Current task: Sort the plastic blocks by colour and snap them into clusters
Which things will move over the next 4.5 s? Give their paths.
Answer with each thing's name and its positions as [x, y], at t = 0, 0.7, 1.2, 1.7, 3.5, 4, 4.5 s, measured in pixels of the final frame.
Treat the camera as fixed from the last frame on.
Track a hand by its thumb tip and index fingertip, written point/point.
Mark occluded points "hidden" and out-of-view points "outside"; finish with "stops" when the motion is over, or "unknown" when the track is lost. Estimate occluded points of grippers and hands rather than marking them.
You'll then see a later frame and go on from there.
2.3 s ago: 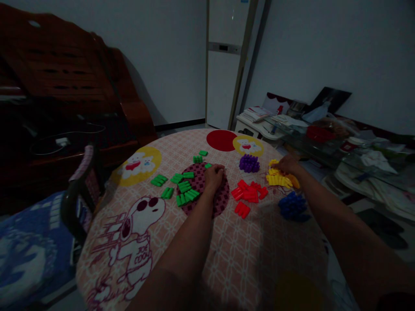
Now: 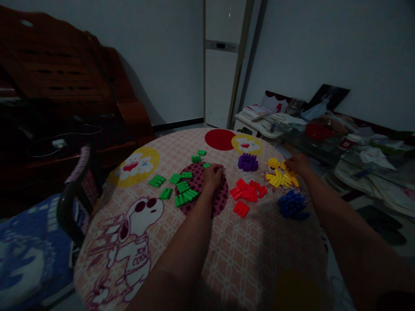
yellow plastic block: hidden [293, 181] [293, 181] [293, 181] [293, 169] [285, 164] hidden
right hand: [285, 164]/[284, 167] [287, 159]/[285, 164] [287, 173]/[291, 175] [288, 166]/[283, 164] [294, 171]/[292, 168] [289, 164]/[286, 166] [286, 177]/[283, 176]

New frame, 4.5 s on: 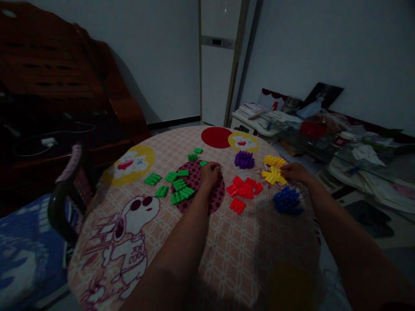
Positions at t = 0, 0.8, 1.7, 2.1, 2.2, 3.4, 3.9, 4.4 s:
yellow plastic block: hidden [259, 174] [259, 174] [259, 174] [259, 174] [278, 161] [282, 163] hidden
right hand: [282, 174]/[279, 173] [281, 167]/[278, 168] [270, 168]/[268, 170] [270, 169]/[270, 170] [271, 167]/[272, 169] [279, 163]/[279, 162] [288, 164]/[287, 167] [281, 165]/[284, 168]

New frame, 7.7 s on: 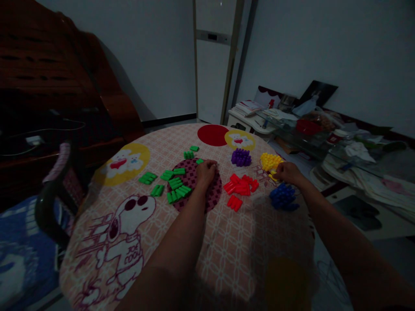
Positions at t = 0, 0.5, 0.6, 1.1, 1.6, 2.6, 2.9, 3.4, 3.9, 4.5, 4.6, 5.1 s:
yellow plastic block: [274, 178] [273, 172] [276, 169] [278, 169] [278, 166] hidden hidden hidden hidden hidden hidden hidden
red plastic block: hidden hidden hidden hidden [247, 180] [245, 178] [245, 172] [241, 173] stops
red plastic block: [254, 185] [254, 185] [254, 185] [254, 185] [254, 185] [254, 185] [254, 185] [254, 185] [253, 181] [250, 170] [249, 172] [248, 173]
left hand: [213, 166]/[216, 163] [213, 166]/[217, 164] [213, 166]/[216, 164] [213, 166]/[217, 164] [213, 167]/[217, 164] [221, 176]/[223, 173] [232, 178]/[233, 174] [231, 179]/[233, 177] [218, 172]/[221, 169] stops
right hand: [273, 176]/[278, 176] [273, 175]/[274, 172] [276, 173]/[275, 169] [281, 171]/[279, 167] [280, 167]/[278, 163] [246, 177]/[245, 172] [250, 172]/[246, 169] [252, 169]/[247, 165] [253, 175]/[250, 175] [252, 173]/[247, 171] [253, 174]/[248, 171] [237, 181]/[237, 176]

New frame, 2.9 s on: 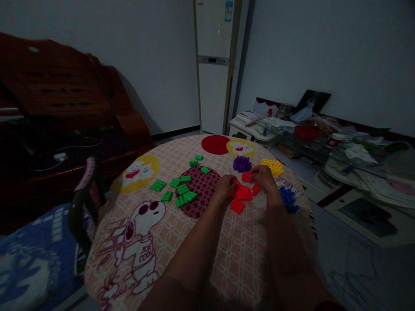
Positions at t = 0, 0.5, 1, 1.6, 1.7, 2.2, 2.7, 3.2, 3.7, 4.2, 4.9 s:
red plastic block: [255, 189] [255, 189] [254, 185] [251, 175] [251, 178] [250, 178] [249, 179] hidden hidden hidden hidden
red plastic block: hidden hidden [238, 185] [238, 185] [238, 185] [237, 183] [252, 179] [249, 181] hidden hidden hidden
left hand: [235, 183]/[236, 179] [234, 184]/[235, 183] [221, 178]/[223, 175] stops
right hand: [251, 177]/[248, 174] [253, 174]/[248, 171] [254, 180]/[251, 180] [253, 177]/[249, 177] [254, 179]/[249, 176] [239, 186]/[239, 182] [255, 180]/[255, 180] [252, 179]/[251, 179] [242, 184]/[240, 184] [249, 184]/[246, 187] [247, 184]/[241, 186]

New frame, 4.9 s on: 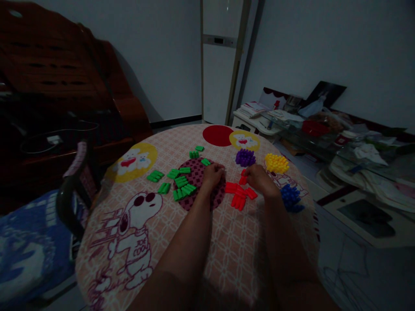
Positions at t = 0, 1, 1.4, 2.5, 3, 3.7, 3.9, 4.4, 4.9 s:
red plastic block: [252, 194] [252, 194] [251, 195] [251, 180] hidden hidden hidden hidden hidden
red plastic block: [241, 192] [241, 192] [241, 192] [241, 192] [241, 193] [258, 182] [257, 181] hidden hidden
right hand: [250, 180]/[243, 181] [251, 194]/[247, 188] [255, 195]/[249, 192] [252, 179]/[253, 179] [242, 193]/[243, 191] [264, 179]/[260, 181] [261, 177]/[258, 180] [233, 184]/[231, 179] [234, 188]/[235, 181]

